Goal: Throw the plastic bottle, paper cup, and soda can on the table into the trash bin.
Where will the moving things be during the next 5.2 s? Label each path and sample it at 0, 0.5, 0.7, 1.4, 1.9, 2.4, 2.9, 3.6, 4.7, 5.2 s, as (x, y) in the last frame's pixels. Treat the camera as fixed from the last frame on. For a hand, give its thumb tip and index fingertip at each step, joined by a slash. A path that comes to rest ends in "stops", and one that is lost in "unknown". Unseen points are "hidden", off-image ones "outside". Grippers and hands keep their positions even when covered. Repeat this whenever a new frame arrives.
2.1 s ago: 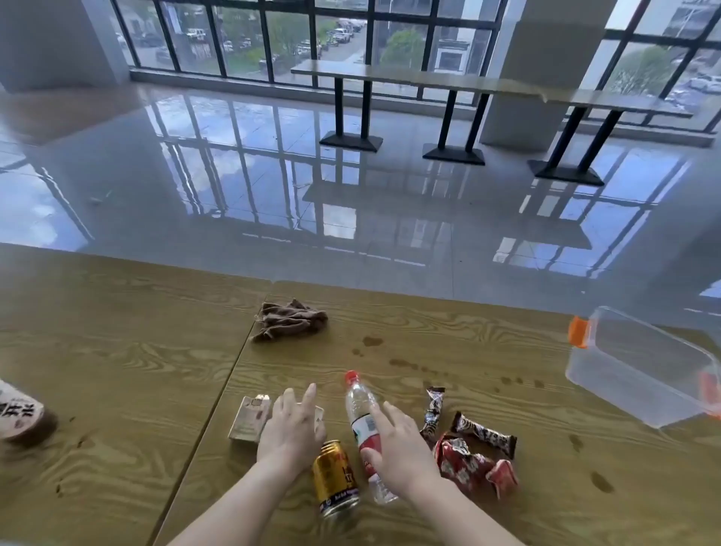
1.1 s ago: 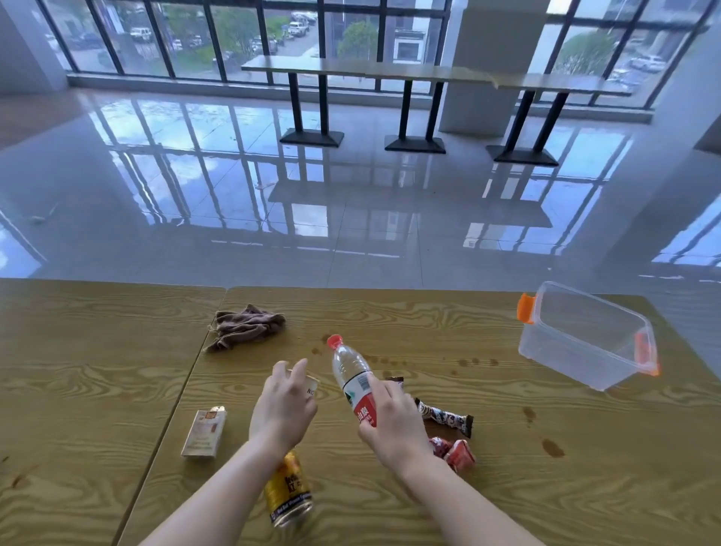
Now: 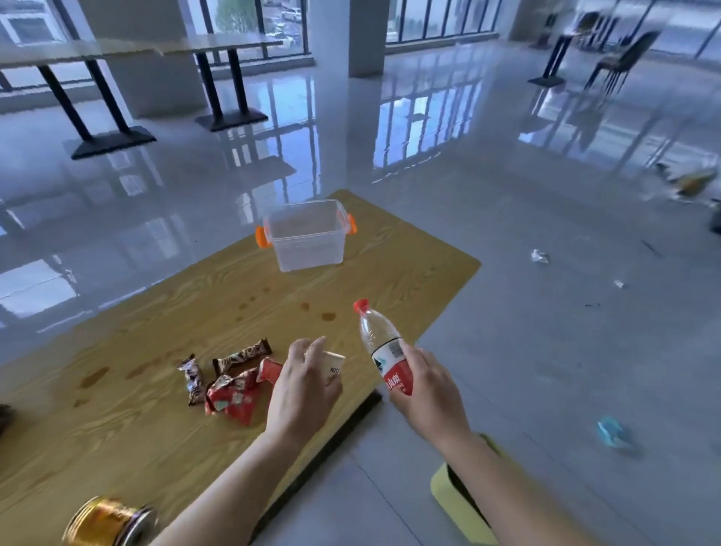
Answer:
plastic bottle with red label: (386, 352) (515, 410) (527, 435) (510, 499) (493, 504) (482, 503) stops
white paper cup: (331, 365) (474, 415) (487, 434) (479, 474) (473, 487) (461, 489) stops
left hand: (339, 378)/(325, 337) (493, 420)/(477, 386) (507, 433)/(490, 405) (494, 469)/(481, 446) (485, 484)/(478, 461) (483, 475)/(478, 451) (492, 448)/(481, 420) (440, 411)/(422, 371) outside outside
right hand: (389, 387)/(405, 340) (526, 435)/(539, 399) (535, 454)/(550, 421) (520, 498)/(527, 486) (503, 495)/(508, 489) (507, 488)/(510, 476) (517, 455)/(520, 436) (462, 392)/(463, 360) (100, 499)/(101, 449) outside/(83, 483)

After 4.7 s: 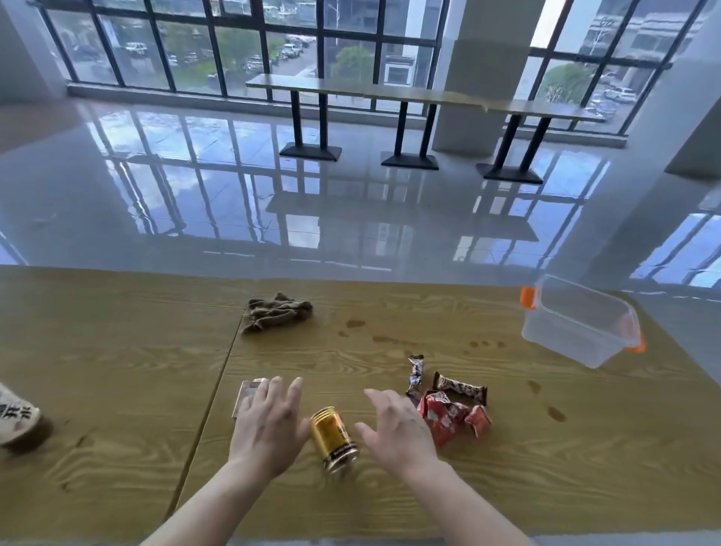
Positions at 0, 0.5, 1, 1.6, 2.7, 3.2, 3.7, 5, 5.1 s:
gold soda can: (333, 438) (326, 436) (338, 431) (381, 425) outside outside outside outside outside
small beige carton: (247, 397) (253, 380) (259, 378) (330, 373) outside outside outside outside outside
left hand: (311, 420)/(297, 380) (277, 398)/(266, 370) (267, 402)/(269, 375) (326, 405)/(340, 369) outside outside outside outside outside
right hand: (357, 418)/(368, 383) (309, 429)/(333, 391) (328, 426)/(340, 396) (372, 418)/(388, 386) outside outside outside outside outside

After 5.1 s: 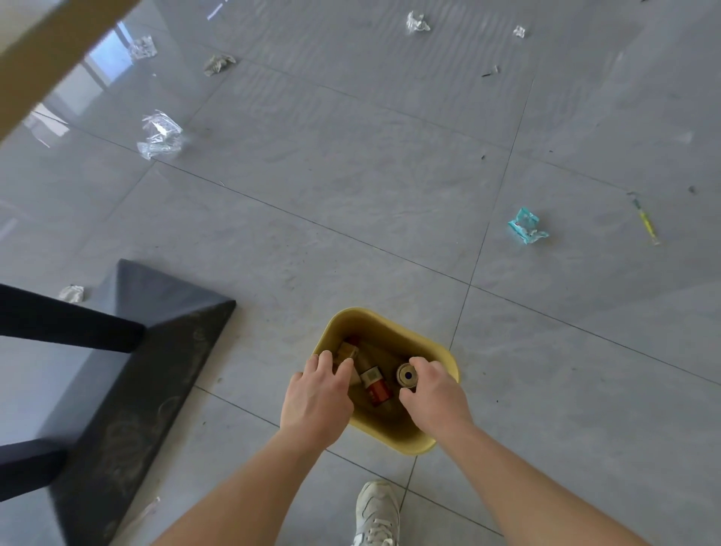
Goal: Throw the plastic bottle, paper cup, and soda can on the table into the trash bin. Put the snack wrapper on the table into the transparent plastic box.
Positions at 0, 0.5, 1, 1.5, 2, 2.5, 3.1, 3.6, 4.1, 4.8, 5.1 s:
left hand: (343, 387)/(349, 355) (316, 379)/(317, 333) outside unknown
right hand: (403, 383)/(411, 359) (395, 373)/(401, 338) (125, 303)/(166, 159) unknown

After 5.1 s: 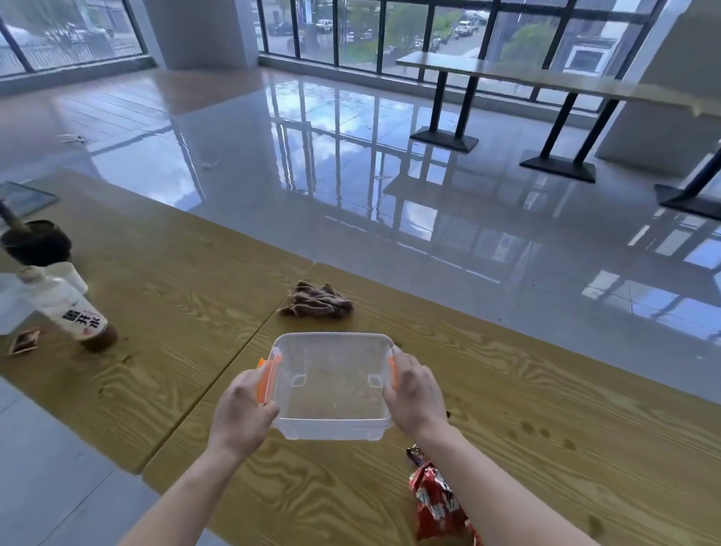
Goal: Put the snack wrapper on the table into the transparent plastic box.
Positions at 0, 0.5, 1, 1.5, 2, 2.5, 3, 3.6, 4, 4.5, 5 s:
large red snack wrapper: (436, 501) (436, 501) (436, 501) (436, 501) (453, 504) (438, 505) (457, 469) (372, 388) (332, 382) (337, 387) (334, 395)
small red snack packet: (482, 527) (482, 527) (482, 527) (482, 527) (474, 526) (469, 533) (484, 488) (431, 395) (383, 381) (362, 385) (370, 390)
left hand: (273, 407)/(274, 359) (273, 415)/(279, 365) (301, 421)/(305, 384) (427, 506)/(445, 471) (440, 522)/(459, 479) (418, 527)/(437, 493) (438, 502)/(461, 463) (366, 424)/(376, 374) (324, 411)/(331, 369) (325, 396)/(336, 370) (357, 394)/(362, 358)
right hand: (384, 379)/(393, 346) (394, 391)/(398, 355) (419, 397)/(435, 364) (494, 478)/(496, 451) (472, 539)/(476, 509) (491, 532)/(482, 533) (496, 494)/(489, 485) (442, 407)/(433, 392) (381, 380)/(380, 379) (372, 379)/(368, 379) (406, 374)/(397, 358)

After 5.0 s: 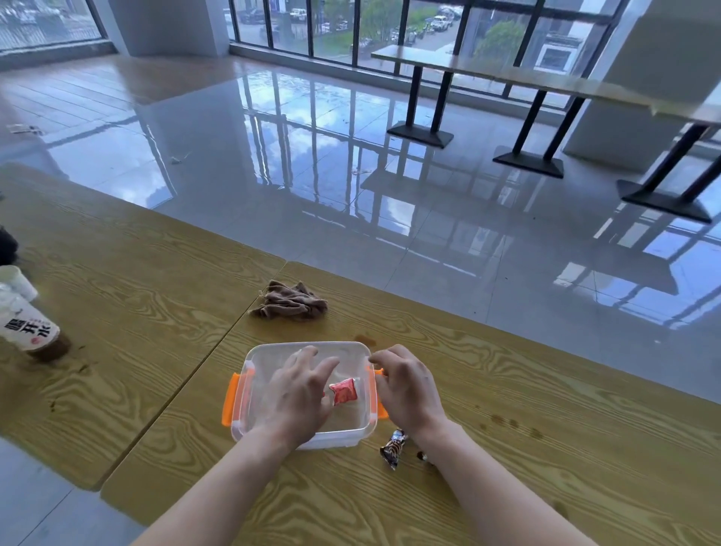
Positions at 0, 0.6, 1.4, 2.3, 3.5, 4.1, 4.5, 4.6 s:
brown and white snack bar wrapper: (393, 448) (403, 433) (415, 415) (423, 362) (296, 364) (304, 430) stops
dark brown snack bar wrapper: (424, 456) (424, 456) (428, 456) (439, 391) (335, 390) outside stops
left hand: (329, 396)/(334, 359) (437, 421)/(452, 386) (401, 435)/(416, 418) (405, 401)/(422, 368) (285, 409)/(296, 378) (252, 419)/(261, 381) (252, 400)/(254, 361) (251, 395)/(253, 356)
right hand: (379, 373)/(369, 358) (461, 435)/(450, 413) (450, 458)/(447, 451) (462, 404)/(458, 396) (334, 370)/(338, 365) (367, 373)/(362, 360) (364, 377)/(363, 355) (364, 376)/(362, 352)

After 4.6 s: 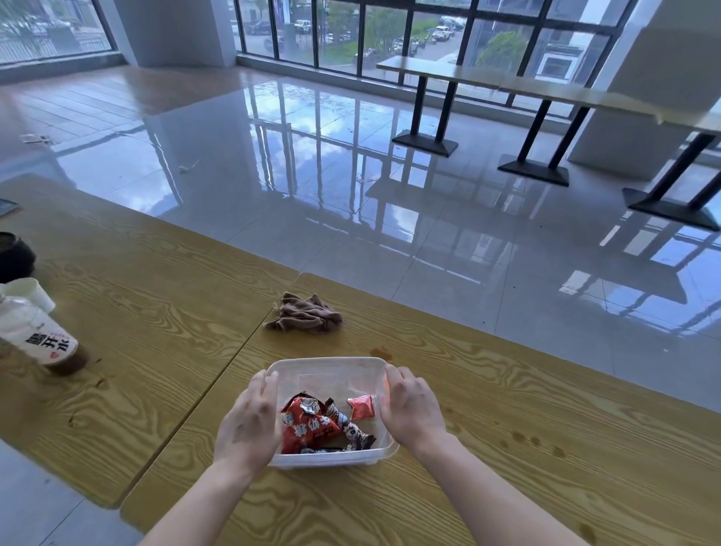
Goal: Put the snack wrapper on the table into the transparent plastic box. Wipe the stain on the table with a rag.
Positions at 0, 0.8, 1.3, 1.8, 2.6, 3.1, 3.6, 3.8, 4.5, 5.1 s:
clear plastic box with orange handles: (331, 412) (382, 408) (500, 427) (638, 454) (686, 427) stops
left hand: (271, 413)/(272, 373) (322, 397)/(323, 362) (440, 398)/(447, 366) (582, 422)/(589, 395) (645, 395)/(652, 372) (651, 397)/(655, 365) (693, 404)/(690, 365) (694, 405)/(689, 364) (540, 387)/(529, 340) (332, 376)/(320, 339)
right hand: (384, 394)/(382, 369) (438, 396)/(440, 379) (577, 430)/(579, 404) outside outside outside outside outside (604, 394)/(608, 360) (389, 352)/(394, 324)

